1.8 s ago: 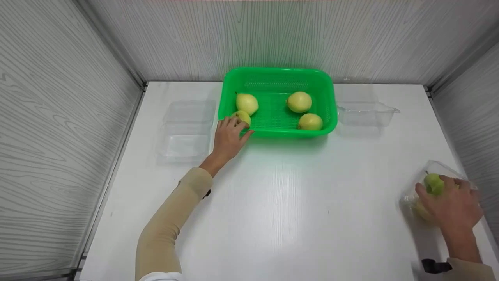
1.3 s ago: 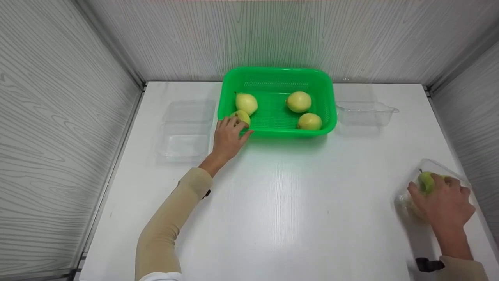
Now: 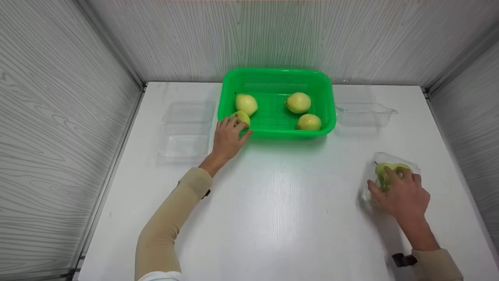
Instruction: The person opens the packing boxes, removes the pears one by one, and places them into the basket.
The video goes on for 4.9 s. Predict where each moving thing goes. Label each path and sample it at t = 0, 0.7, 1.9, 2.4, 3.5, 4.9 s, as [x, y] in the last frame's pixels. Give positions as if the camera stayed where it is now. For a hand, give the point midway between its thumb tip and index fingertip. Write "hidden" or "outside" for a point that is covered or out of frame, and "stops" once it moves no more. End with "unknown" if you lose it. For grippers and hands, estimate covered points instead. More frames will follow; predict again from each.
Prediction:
clear plastic clamshell box with two pears: [391, 183] [370, 179] [339, 179] [327, 181] [313, 182] [313, 182]
left hand: [247, 128] [247, 127] [247, 127] [247, 127] [247, 127] [304, 195]
right hand: [374, 173] [353, 171] [321, 171] [307, 174] [294, 173] [306, 155]

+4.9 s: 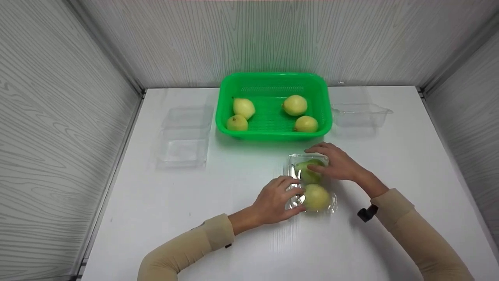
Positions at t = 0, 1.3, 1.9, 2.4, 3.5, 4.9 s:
clear plastic clamshell box with two pears: [311, 183] [310, 184] [305, 182] [302, 184] [294, 183] [293, 181]
left hand: [302, 196] [297, 200] [287, 193] [285, 191] [276, 178] [254, 174]
right hand: [303, 156] [310, 157] [316, 159] [319, 165] [315, 176] [295, 185]

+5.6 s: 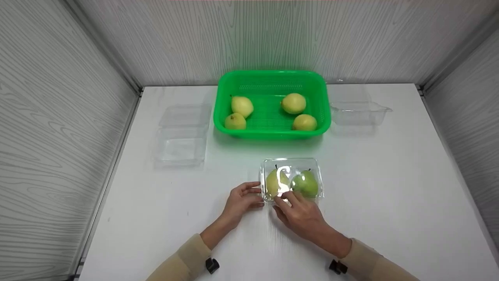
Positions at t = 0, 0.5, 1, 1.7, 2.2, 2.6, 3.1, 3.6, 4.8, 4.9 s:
right hand: [272, 199] [268, 197] [266, 195] [266, 195] [266, 195] [267, 194] [268, 190] [273, 193] [303, 191] [305, 191]

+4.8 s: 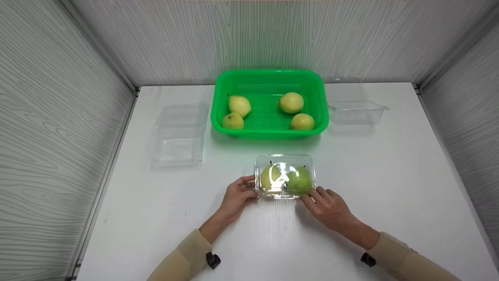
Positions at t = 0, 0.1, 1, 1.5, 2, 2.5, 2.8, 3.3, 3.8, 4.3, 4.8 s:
left hand: [254, 181] [254, 182] [266, 197] [281, 197] [291, 196] stops

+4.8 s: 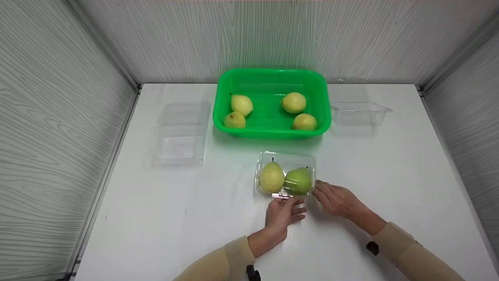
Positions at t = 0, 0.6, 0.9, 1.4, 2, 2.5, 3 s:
left hand: [294, 194] [292, 193] [282, 192] [262, 187] [249, 174] [249, 163] [255, 160]
right hand: [309, 185] [311, 180] [312, 178] [313, 175] [314, 169] [315, 163] [315, 158]

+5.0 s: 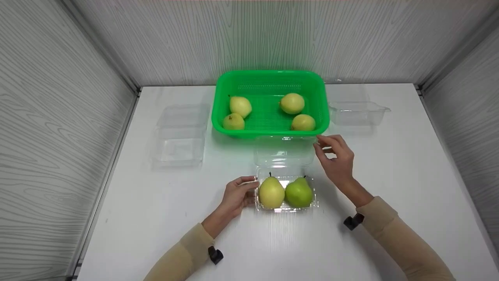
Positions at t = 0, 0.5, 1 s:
left hand: [255, 177] [256, 183] [255, 188]

